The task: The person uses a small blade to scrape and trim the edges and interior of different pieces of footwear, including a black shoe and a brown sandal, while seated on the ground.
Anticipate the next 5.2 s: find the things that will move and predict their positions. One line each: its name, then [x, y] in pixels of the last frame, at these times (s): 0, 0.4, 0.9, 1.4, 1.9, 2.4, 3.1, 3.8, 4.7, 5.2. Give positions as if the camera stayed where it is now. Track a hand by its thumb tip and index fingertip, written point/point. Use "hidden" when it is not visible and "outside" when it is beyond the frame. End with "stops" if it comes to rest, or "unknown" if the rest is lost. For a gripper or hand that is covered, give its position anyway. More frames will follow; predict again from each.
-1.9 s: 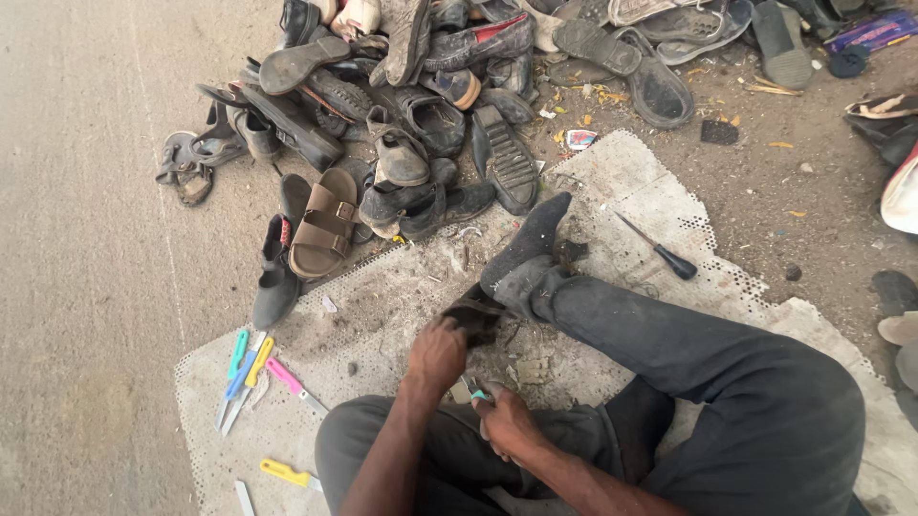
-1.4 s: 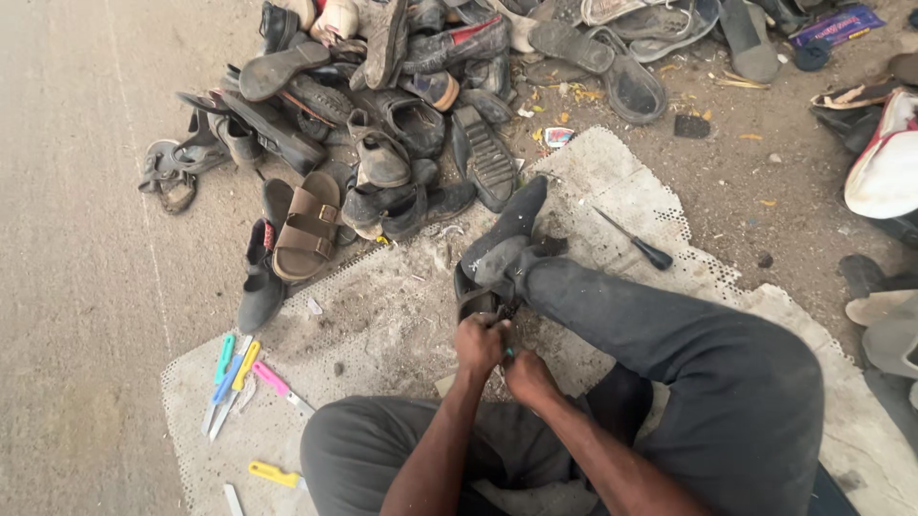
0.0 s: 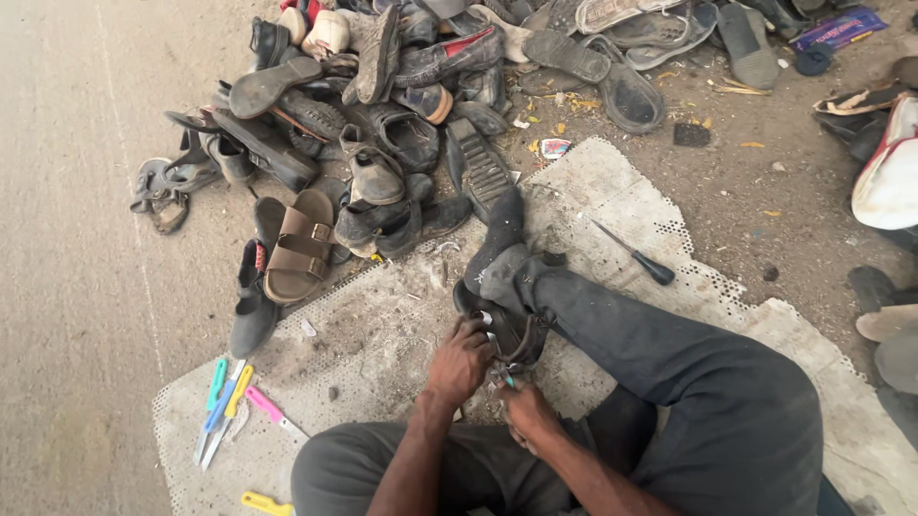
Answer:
teal-handled knife: [509, 380] [520, 360] [509, 380] [507, 390] [494, 381] [502, 410] [503, 405] [497, 375] [503, 450] [508, 416]
dusty black shoe: [502, 327] [478, 358] [454, 363] [461, 364] [465, 356] [462, 348] [463, 356] [468, 338] [479, 351] [462, 348]
left hand: [493, 355]/[495, 348] [495, 351]/[499, 339] [486, 340]/[480, 330] [483, 342]/[478, 337] [479, 340]/[472, 340] [469, 333]/[467, 334] [449, 348]/[440, 344] [484, 367]/[479, 360] [482, 358]/[484, 356] [467, 368]/[451, 361]
right hand: [500, 383]/[493, 390] [516, 367]/[518, 365] [505, 385]/[506, 393] [505, 398]/[511, 415] [491, 393]/[496, 412] [494, 414]/[499, 415] [497, 416]/[514, 429] [495, 372]/[502, 383] [495, 451]/[499, 476] [510, 429]/[505, 428]

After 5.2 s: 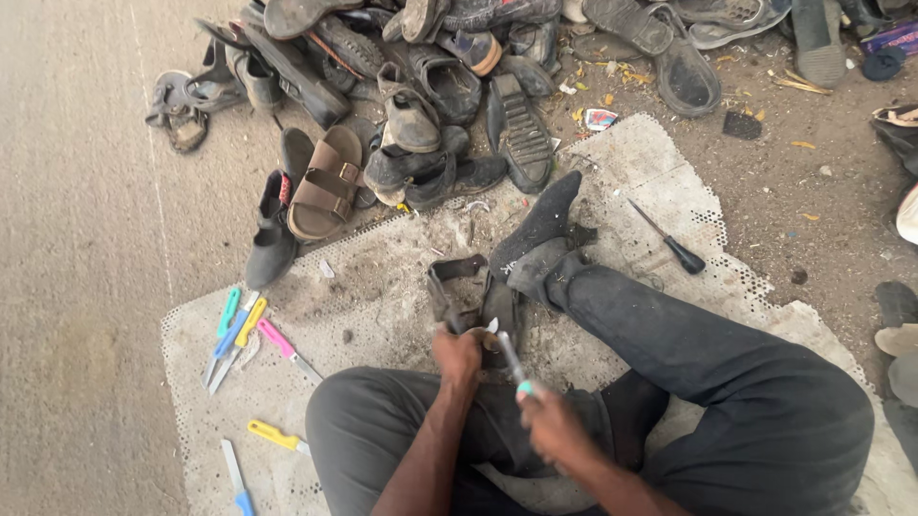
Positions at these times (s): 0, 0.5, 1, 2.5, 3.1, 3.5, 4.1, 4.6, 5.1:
teal-handled knife: [521, 378] [494, 327] [489, 336] [529, 361] [549, 341] [600, 353] [467, 186] [467, 289] [523, 355]
dusty black shoe: [480, 308] [471, 302] [475, 320] [505, 276] [518, 321] [550, 382] hidden hidden hidden
black strap shoe: [430, 182] [430, 182] [430, 182] [430, 182] [430, 182] [430, 182] [424, 184] [444, 265] [448, 276]
left hand: [483, 328]/[468, 320] [468, 330]/[454, 320] [463, 346]/[450, 352] [514, 298]/[506, 303] [503, 335]/[495, 341] [433, 307]/[442, 320] [443, 279]/[442, 281] [422, 273]/[419, 271] [443, 295]/[446, 299]
right hand: [522, 390]/[516, 390] [496, 340]/[489, 322] [501, 349]/[490, 341] [527, 363]/[519, 342] [531, 344]/[533, 355] [583, 371]/[587, 374] [469, 190]/[467, 173] [460, 291]/[455, 271] [522, 371]/[519, 363]

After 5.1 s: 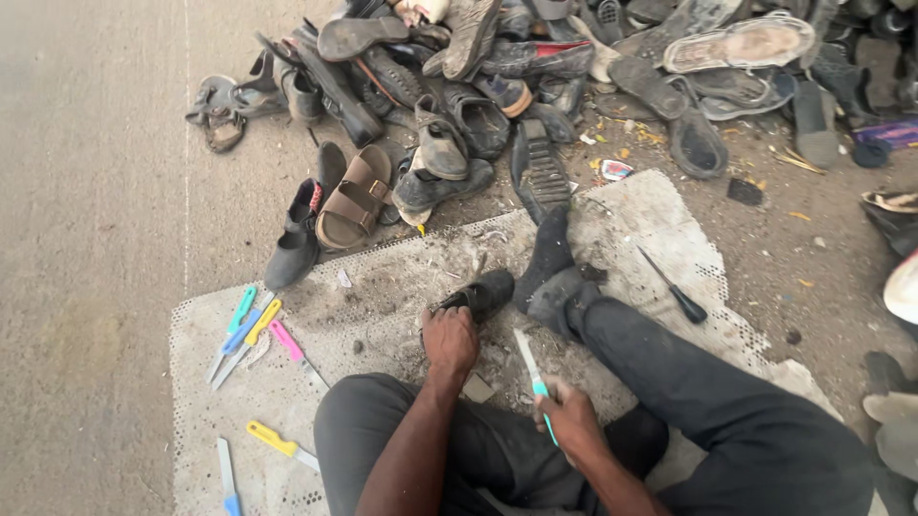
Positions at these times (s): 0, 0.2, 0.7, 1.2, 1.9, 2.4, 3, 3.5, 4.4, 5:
teal-handled knife: [538, 383] [533, 361] [512, 352] [508, 353] [500, 377] [494, 360] [488, 401] [499, 419] [541, 393] [538, 395]
black strap shoe: [478, 298] [487, 310] [492, 326] [501, 317] [499, 319] [501, 319] [502, 323] [513, 339] [534, 322] [543, 333]
left hand: [464, 315]/[464, 320] [477, 330]/[473, 324] [491, 345]/[484, 345] [492, 338]/[484, 333] [489, 335]/[484, 333] [490, 333]/[484, 329] [486, 330]/[482, 338] [500, 335]/[494, 352] [539, 338]/[532, 353] [532, 330]/[535, 331]
right hand: [536, 398]/[532, 390] [534, 383]/[532, 360] [516, 358]/[515, 342] [513, 371]/[513, 353] [503, 389]/[496, 377] [493, 361]/[482, 361] [485, 411]/[478, 406] [496, 427]/[487, 421] [538, 403]/[542, 394] [533, 401]/[536, 392]

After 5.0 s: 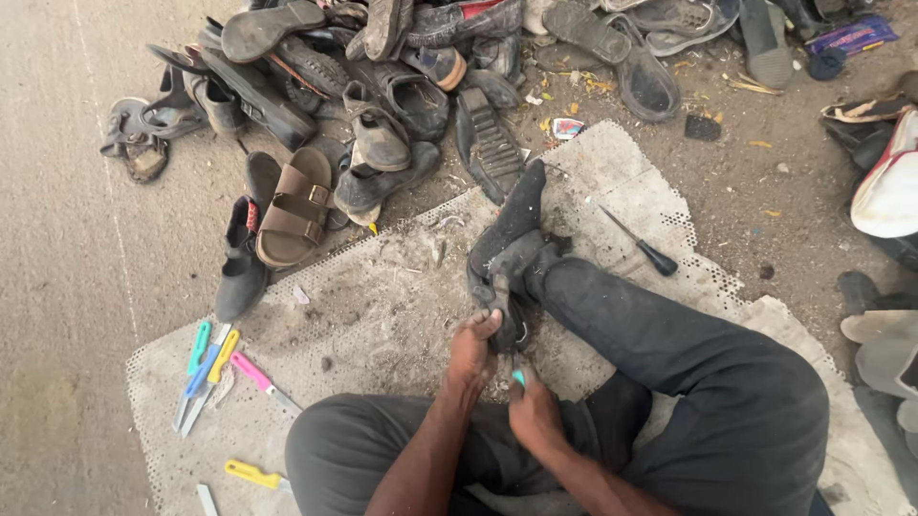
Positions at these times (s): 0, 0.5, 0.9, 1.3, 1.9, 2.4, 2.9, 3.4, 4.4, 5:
teal-handled knife: [518, 374] [514, 347] [514, 356] [529, 375] [518, 334] [514, 359] [515, 320] [508, 316] [498, 334] [504, 354]
black strap shoe: [502, 315] [509, 310] [512, 303] [489, 312] [458, 297] [454, 309] [460, 312] [461, 297] [467, 303] [475, 308]
left hand: [498, 311]/[502, 311] [484, 299]/[490, 309] [505, 334]/[512, 327] [513, 359]/[513, 349] [508, 299]/[503, 293] [491, 291]/[485, 287] [492, 308]/[484, 305] [484, 296]/[481, 294] [477, 297]/[476, 295] [479, 302]/[473, 295]
right hand: [514, 381]/[516, 372] [507, 354]/[501, 360] [507, 358]/[498, 357] [523, 377]/[516, 376] [515, 348]/[517, 341] [508, 362]/[511, 358] [511, 325]/[512, 313] [509, 328]/[508, 320] [495, 337]/[497, 332] [502, 357]/[502, 356]

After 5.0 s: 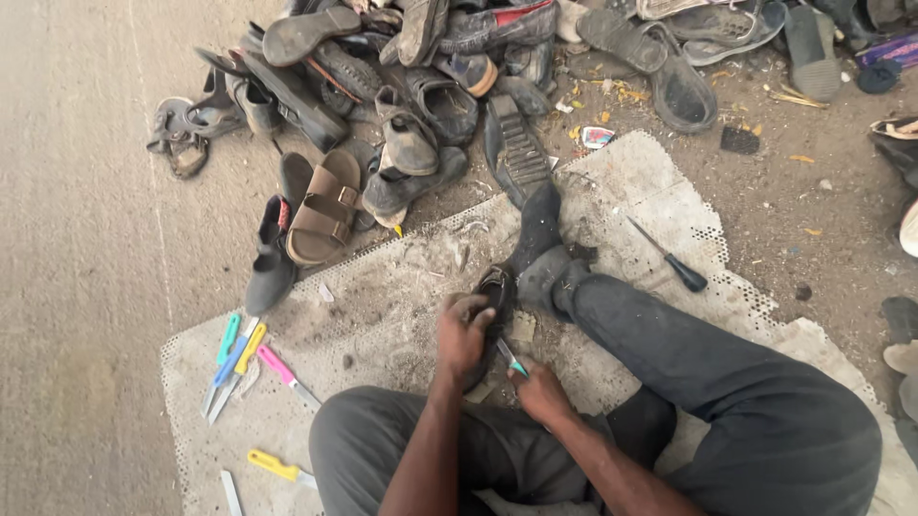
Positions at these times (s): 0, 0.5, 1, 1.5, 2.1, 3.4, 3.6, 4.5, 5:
teal-handled knife: [514, 363] [520, 341] [519, 355] [523, 391] [540, 419] [542, 310] [626, 291] [535, 398] [525, 410]
black strap shoe: [486, 315] [488, 295] [488, 296] [485, 301] [490, 315] [485, 313] [488, 310] [497, 316] [500, 311]
left hand: [490, 309]/[485, 301] [503, 338]/[496, 329] [497, 334]/[492, 329] [501, 332]/[497, 329] [489, 326]/[491, 327] [467, 325]/[479, 341] [505, 332]/[484, 334] [491, 332]/[489, 343] [489, 323]/[497, 330]
right hand: [511, 366]/[511, 364] [515, 349]/[516, 338] [514, 361]/[518, 355] [516, 399]/[521, 385] [534, 437]/[538, 425] [532, 336]/[540, 345] [606, 333]/[611, 338] [529, 410]/[532, 414] [518, 417]/[513, 426]

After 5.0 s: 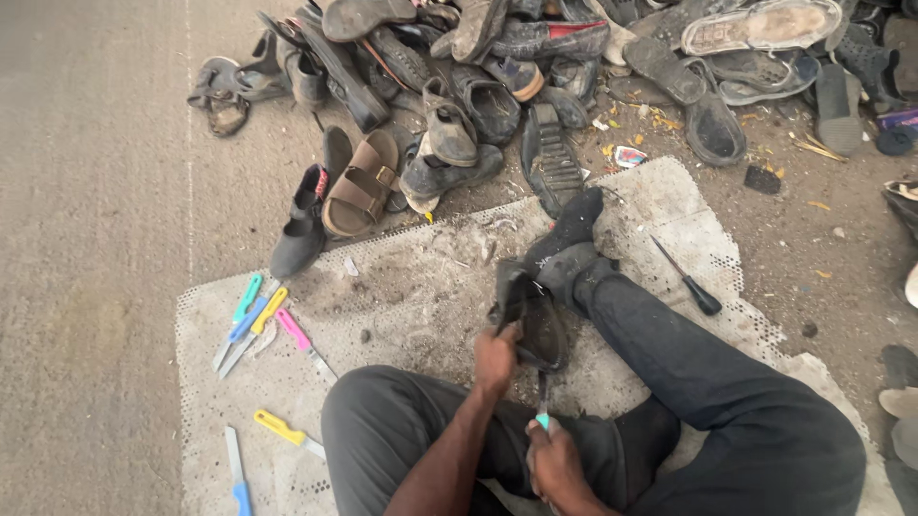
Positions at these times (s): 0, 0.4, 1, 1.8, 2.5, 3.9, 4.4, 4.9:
teal-handled knife: [542, 416] [558, 390] [549, 355] [539, 383] [605, 339] [733, 164] [563, 356] [569, 357]
black strap shoe: [528, 318] [514, 319] [511, 316] [491, 318] [568, 353] hidden hidden hidden
brown two-strap sandal: [361, 183] [361, 183] [361, 183] [361, 183] [361, 183] [361, 183] [388, 225] [484, 303]
left hand: [516, 328]/[522, 336] [517, 337]/[503, 329] [504, 327]/[496, 327] [464, 343]/[463, 335] [582, 404]/[565, 395] [384, 257]/[367, 260] [385, 269]/[394, 272] [466, 352]/[423, 328]
right hand: [535, 421]/[528, 430] [558, 400]/[551, 405] [549, 359]/[548, 338] [544, 383]/[546, 386] [593, 358]/[602, 343] [652, 196]/[664, 183] [553, 375]/[554, 373] [558, 366]/[560, 366]

